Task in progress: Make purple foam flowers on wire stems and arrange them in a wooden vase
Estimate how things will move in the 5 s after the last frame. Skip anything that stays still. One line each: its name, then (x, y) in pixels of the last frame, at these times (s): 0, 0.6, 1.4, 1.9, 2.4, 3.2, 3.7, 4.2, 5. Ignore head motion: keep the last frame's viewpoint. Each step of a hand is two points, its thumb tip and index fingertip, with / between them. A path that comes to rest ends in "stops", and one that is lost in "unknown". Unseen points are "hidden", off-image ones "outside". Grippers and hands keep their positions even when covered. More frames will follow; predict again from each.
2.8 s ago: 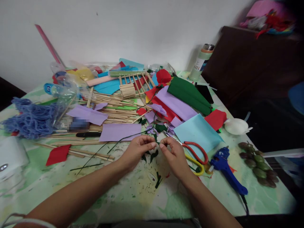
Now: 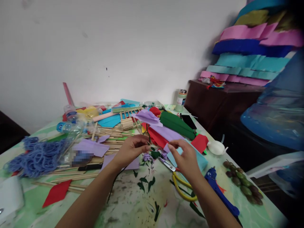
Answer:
purple foam flower on green wire stem: (147, 120) (133, 114) (128, 113) (132, 114) (137, 117) (137, 117) (125, 110) (125, 111) (137, 116)
blue hot glue gun: (216, 187) (216, 187) hidden hidden (161, 166) (162, 162) (191, 161) (222, 180) (221, 189)
small green leaf piece: (152, 146) (140, 142) (137, 141) (140, 144) (143, 146) (143, 146) (138, 138) (138, 137) (147, 143)
left hand: (152, 147)/(150, 149) (141, 141)/(138, 142) (136, 139)/(134, 142) (139, 145)/(140, 143) (140, 148)/(142, 147) (141, 147)/(143, 146) (136, 138)/(136, 137) (135, 137)/(135, 135) (146, 146)/(146, 143)
right hand: (170, 145)/(169, 146) (193, 184)/(193, 179) unknown

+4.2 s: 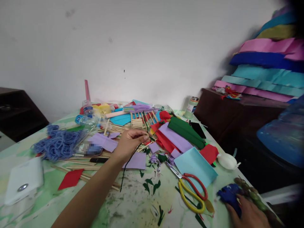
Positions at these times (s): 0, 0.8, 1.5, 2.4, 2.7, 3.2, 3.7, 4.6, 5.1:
purple foam flower on green wire stem: (142, 111) (153, 118) (153, 118) (158, 121) (162, 118) (160, 121) (161, 121) (161, 122) (163, 125)
blue hot glue gun: (231, 196) (235, 204) stops
small green leaf piece: (152, 137) (160, 144) stops
left hand: (150, 137)/(148, 135) (160, 147)/(158, 144) (160, 146)/(157, 146) (160, 146)/(160, 143) (162, 147)/(154, 142) (161, 148)/(154, 143) stops
right hand: (231, 203)/(235, 198) (163, 147)/(160, 147) (162, 148)/(161, 149) (166, 145)/(164, 147) (165, 142)/(163, 145) (162, 143)/(160, 145) (163, 143)/(161, 146) (163, 140)/(163, 149) (162, 144)/(157, 145)

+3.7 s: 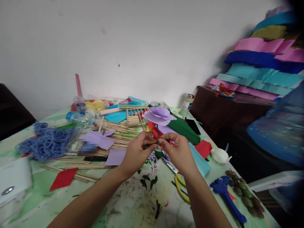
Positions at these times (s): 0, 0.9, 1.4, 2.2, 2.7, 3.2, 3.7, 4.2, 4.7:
purple foam flower on green wire stem: (159, 118) (158, 119) (160, 122) (157, 121) (141, 108) (99, 99) (144, 114) (155, 119) (159, 116)
small green leaf piece: (158, 141) (159, 140) (158, 139) (156, 138) (146, 129) (125, 116) (157, 134) (170, 135) (172, 135)
left hand: (158, 145)/(152, 141) (158, 145)/(153, 139) (157, 145)/(153, 140) (154, 143)/(151, 139) (146, 133)/(138, 129) (131, 121)/(119, 117) (161, 141)/(151, 130) (168, 144)/(160, 130) (171, 140)/(169, 136)
right hand: (161, 140)/(158, 143) (161, 137)/(161, 145) (159, 140)/(155, 141) (160, 135)/(157, 142) (200, 133)/(198, 135) (272, 161)/(254, 165) (161, 154)/(155, 157) (172, 155)/(169, 162) (174, 156)/(171, 163)

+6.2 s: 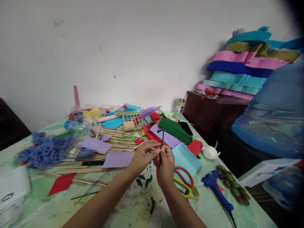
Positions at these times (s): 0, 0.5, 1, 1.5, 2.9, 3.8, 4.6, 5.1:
purple foam flower on green wire stem: (151, 113) (144, 114) (132, 105) (153, 103) (165, 110) (146, 113) (137, 117) (138, 117)
small green leaf piece: (161, 131) (152, 133) (136, 117) (143, 117) (154, 125) (151, 130) (145, 133) (146, 135)
left hand: (160, 150)/(161, 146) (150, 144)/(151, 143) (132, 132)/(134, 132) (142, 133)/(141, 132) (155, 141)/(155, 142) (145, 134)/(146, 129) (142, 133)/(141, 132) (141, 134)/(140, 131)
right hand: (163, 147)/(161, 153) (158, 148)/(155, 150) (170, 155)/(171, 168) (158, 153)/(157, 157) (157, 134)/(156, 140) (151, 139)/(149, 143) (147, 142)/(145, 147) (146, 143)/(145, 148)

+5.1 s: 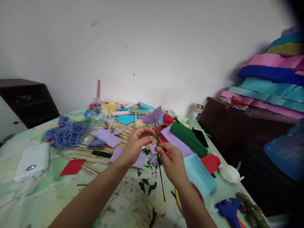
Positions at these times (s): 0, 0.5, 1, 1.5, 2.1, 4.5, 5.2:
purple foam flower on green wire stem: (153, 117) (162, 113) (167, 114) (166, 115) (166, 115) (141, 115) (160, 123)
small green leaf piece: (158, 138) (159, 134) (159, 137) (158, 137) (158, 139) (145, 129) (156, 135)
left hand: (154, 137)/(153, 132) (159, 138)/(158, 136) (159, 140)/(158, 137) (157, 136)/(158, 138) (158, 137)/(156, 140) (149, 156)/(150, 155) (155, 165)/(156, 164)
right hand: (158, 147)/(155, 152) (161, 146)/(157, 147) (163, 147)/(158, 150) (161, 147)/(158, 152) (160, 148)/(158, 154) (243, 190)/(235, 188) (173, 166)/(178, 183)

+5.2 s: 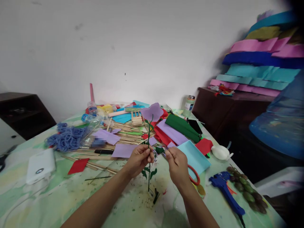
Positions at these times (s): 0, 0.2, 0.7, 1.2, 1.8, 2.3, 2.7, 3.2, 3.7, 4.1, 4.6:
purple foam flower on green wire stem: (152, 115) (151, 117) (153, 118) (155, 120) (160, 118) (145, 116) (145, 119) (141, 119) (139, 118) (127, 114) (140, 111)
small green leaf piece: (150, 125) (151, 128) (155, 131) (154, 133) (147, 134) (142, 129) (149, 136) (149, 135) (148, 134) (137, 127) (131, 122)
left hand: (151, 150)/(153, 150) (152, 151)/(154, 152) (155, 154)/(156, 155) (152, 152)/(154, 148) (149, 148)/(148, 147) (144, 144)/(143, 143) (150, 151)/(150, 149) (150, 150)/(150, 150) (150, 151)/(150, 149) (141, 142)/(139, 139) (134, 135)/(134, 134)
right hand: (166, 149)/(171, 162) (159, 143)/(159, 149) (158, 139)/(155, 139) (155, 144)/(153, 145) (164, 145)/(161, 150) (233, 159)/(229, 163) (156, 147)/(152, 146) (153, 147)/(149, 148) (153, 148)/(149, 148) (184, 150)/(180, 155) (182, 158)/(184, 172)

